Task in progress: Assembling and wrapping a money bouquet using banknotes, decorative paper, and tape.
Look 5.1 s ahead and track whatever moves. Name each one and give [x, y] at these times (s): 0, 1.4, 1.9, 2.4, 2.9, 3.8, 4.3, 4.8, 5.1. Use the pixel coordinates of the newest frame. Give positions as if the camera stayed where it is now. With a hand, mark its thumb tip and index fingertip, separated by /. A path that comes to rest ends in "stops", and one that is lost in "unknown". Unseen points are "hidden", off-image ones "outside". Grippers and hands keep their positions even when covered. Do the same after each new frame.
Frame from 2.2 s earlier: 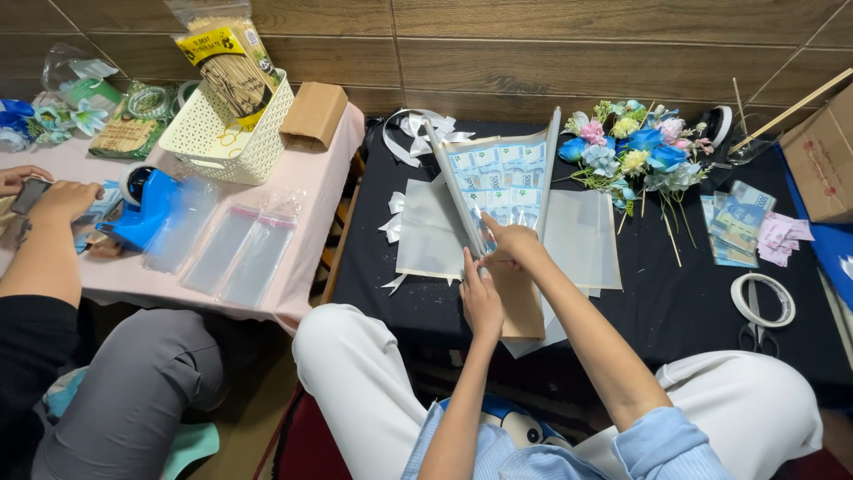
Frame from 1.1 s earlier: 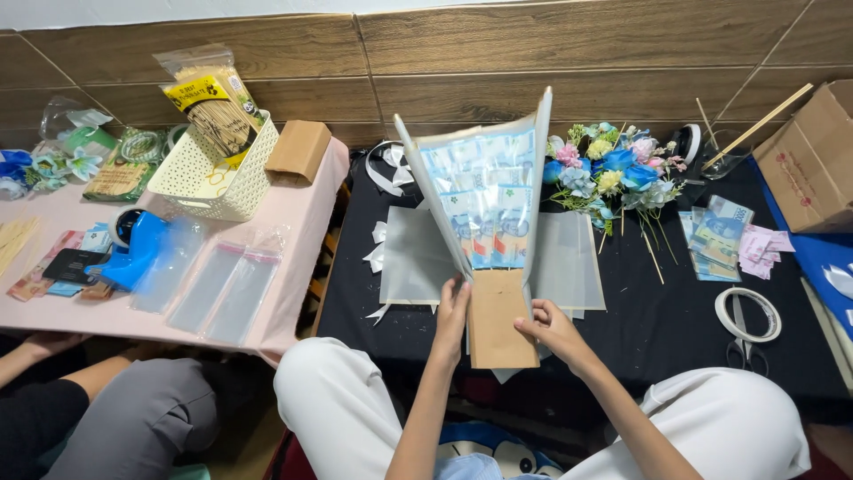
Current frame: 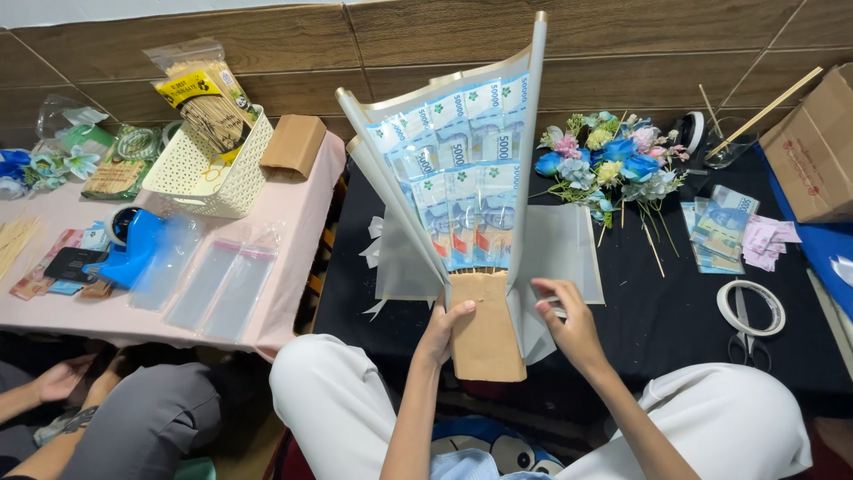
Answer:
money bouquet with cardboard base: [469, 220] [471, 222] [465, 230] [473, 221] [491, 219] [482, 224] [482, 228] [493, 231] [504, 227]
left hand: [475, 306]/[460, 280] [483, 290]/[462, 275] [475, 294]/[463, 288] [488, 290]/[472, 276] [498, 290]/[477, 275] [531, 307]/[462, 276] [531, 296]/[468, 267] [535, 304]/[476, 262] [543, 311]/[483, 262]
right hand: [534, 299]/[532, 283] [515, 322]/[521, 295] [505, 318]/[515, 289] [519, 320]/[529, 292] [523, 321]/[536, 296] [522, 318]/[534, 306] [519, 324]/[526, 306] [530, 329]/[526, 324] [576, 306]/[558, 307]

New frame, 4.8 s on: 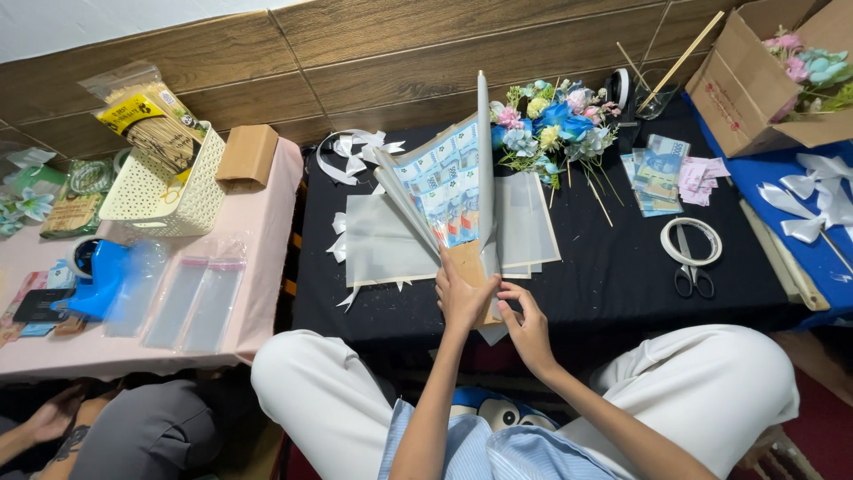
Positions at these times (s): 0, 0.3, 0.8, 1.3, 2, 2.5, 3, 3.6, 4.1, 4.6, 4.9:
money bouquet with cardboard base: [450, 211] [461, 205] [429, 166] [433, 174] [433, 172] [431, 169] [414, 177] [410, 190] [410, 185] [417, 185] [423, 188]
left hand: [500, 275]/[440, 244] [510, 279]/[446, 242] [476, 271]/[420, 232] [477, 275]/[425, 239] [477, 275]/[423, 240] [480, 275]/[419, 242] [467, 265]/[399, 235] [461, 279]/[395, 247] [469, 283]/[396, 249] [471, 286]/[399, 250] [474, 287]/[402, 250]
right hand: [497, 298]/[495, 294] [538, 270]/[523, 273] [657, 115]/[653, 107] [647, 116]/[652, 119] [646, 128]/[646, 133] [645, 121]/[648, 129] [608, 181]/[608, 180] [464, 253]/[451, 208] [466, 260]/[461, 197] [473, 263]/[483, 198] [471, 262]/[485, 205]

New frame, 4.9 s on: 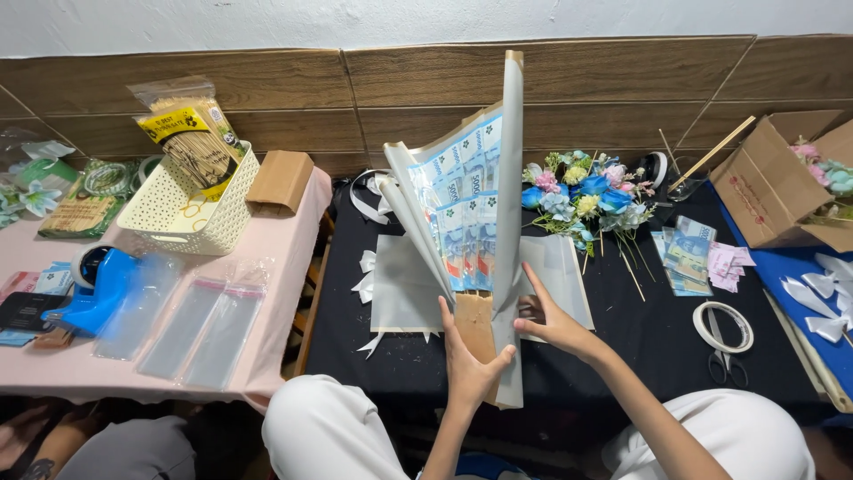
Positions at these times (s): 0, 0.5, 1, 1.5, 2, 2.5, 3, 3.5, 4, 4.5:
money bouquet with cardboard base: [469, 240] [464, 241] [467, 244] [462, 240] [455, 237] [468, 238] [484, 271] [478, 273] [468, 273] [436, 268]
translucent gold-edged wrapping sheet: [549, 272] [549, 272] [549, 272] [549, 272] [549, 272] [549, 272] [549, 272] [549, 272] [529, 280] [511, 280]
left hand: [514, 350]/[440, 301] [511, 348]/[438, 300] [511, 349]/[438, 301] [506, 347]/[435, 299] [504, 347]/[431, 301] [508, 349]/[449, 301] [481, 359]/[455, 312] [474, 347]/[451, 331] [455, 346]/[444, 329] [425, 351]/[419, 329]
right hand: [511, 323]/[526, 265] [516, 320]/[516, 282] [514, 317]/[518, 271] [535, 318]/[523, 305] [519, 335]/[510, 319] [514, 342]/[508, 324] [507, 354]/[518, 332] [512, 347]/[516, 327] [564, 316]/[582, 311] [610, 292]/[620, 287]

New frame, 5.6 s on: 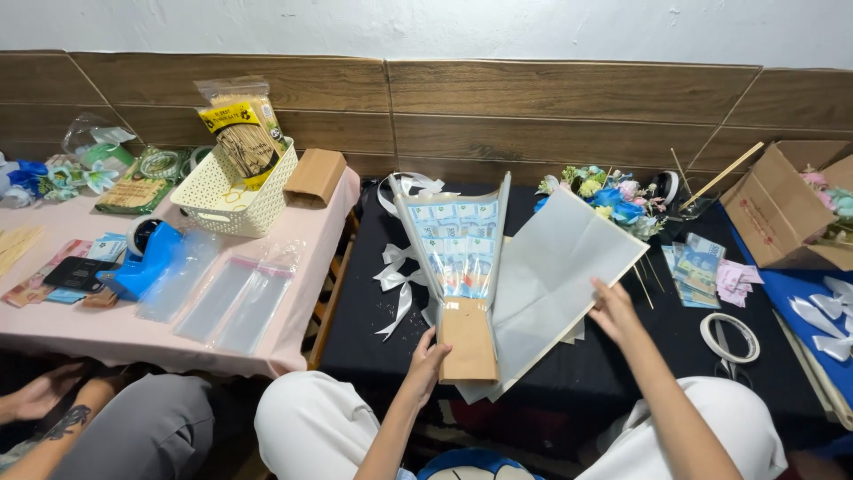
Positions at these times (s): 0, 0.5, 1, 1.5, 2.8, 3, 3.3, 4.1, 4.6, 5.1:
translucent gold-edged wrapping sheet: [549, 287] [548, 296] [549, 306] [575, 299] [557, 295] [556, 295] [552, 298] [549, 304] stops
left hand: [449, 346]/[440, 327] [448, 338]/[435, 319] [450, 331]/[438, 318] [449, 328]/[428, 308] [538, 378]/[533, 358] [536, 380]/[534, 363] [530, 385]/[529, 356] [536, 379]/[534, 351] [534, 380]/[531, 352] [532, 377]/[524, 347]
right hand: [595, 282]/[594, 274] [578, 312]/[582, 280] [590, 329]/[612, 306] [629, 328]/[610, 305] [612, 360]/[621, 313] [617, 365]/[626, 319] [590, 345]/[613, 318] [547, 363]/[558, 329] [542, 365]/[560, 332] [538, 360]/[558, 327]

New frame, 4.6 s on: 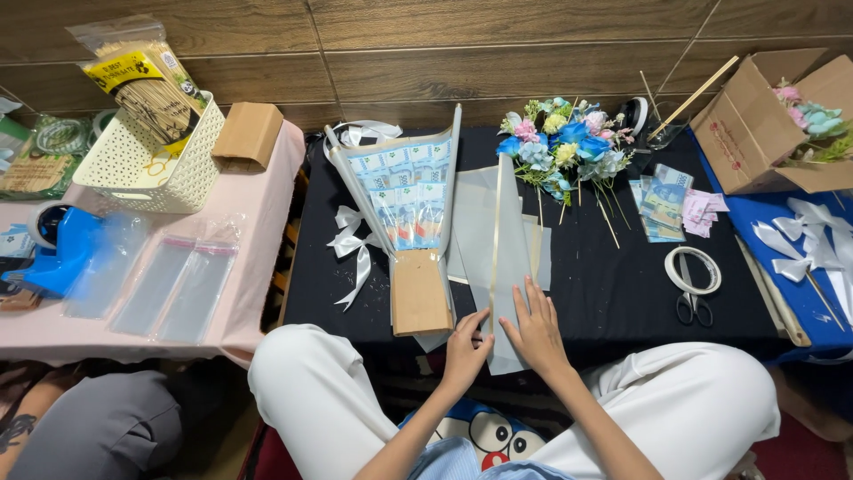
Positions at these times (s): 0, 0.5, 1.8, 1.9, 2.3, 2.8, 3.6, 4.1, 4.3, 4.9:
left hand: [491, 339]/[488, 311] [489, 336]/[480, 307] [494, 330]/[486, 307] [495, 330]/[485, 307] [494, 328]/[486, 308] [488, 327]/[499, 298] [488, 320]/[493, 295] [484, 318]/[492, 301] [482, 312]/[490, 300] [478, 307]/[488, 295]
right hand: [501, 321]/[518, 286] [497, 316]/[517, 282] [494, 313]/[514, 283] [493, 313]/[515, 283] [493, 313]/[513, 284] [497, 316]/[513, 284] [493, 316]/[513, 285] [493, 316]/[512, 284] [492, 317]/[511, 284] [658, 204]/[648, 195]

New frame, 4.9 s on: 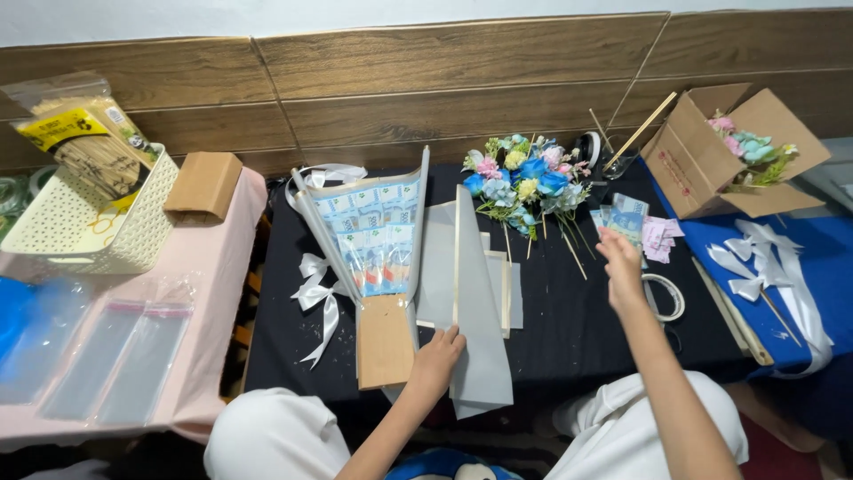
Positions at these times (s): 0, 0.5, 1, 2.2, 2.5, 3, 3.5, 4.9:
left hand: [445, 355]/[453, 343] [445, 356]/[455, 343] [444, 352]/[449, 345] [442, 356]/[454, 342] [456, 352]/[464, 338] [448, 370]/[461, 340] [448, 378]/[460, 343] [449, 379]/[460, 341]
right hand: [607, 240]/[598, 230] [611, 182]/[604, 180] [601, 178]/[596, 182] [597, 195]/[596, 198] [606, 233]/[604, 231] [468, 321]/[451, 283] [456, 319]/[433, 281] [457, 319]/[450, 276]

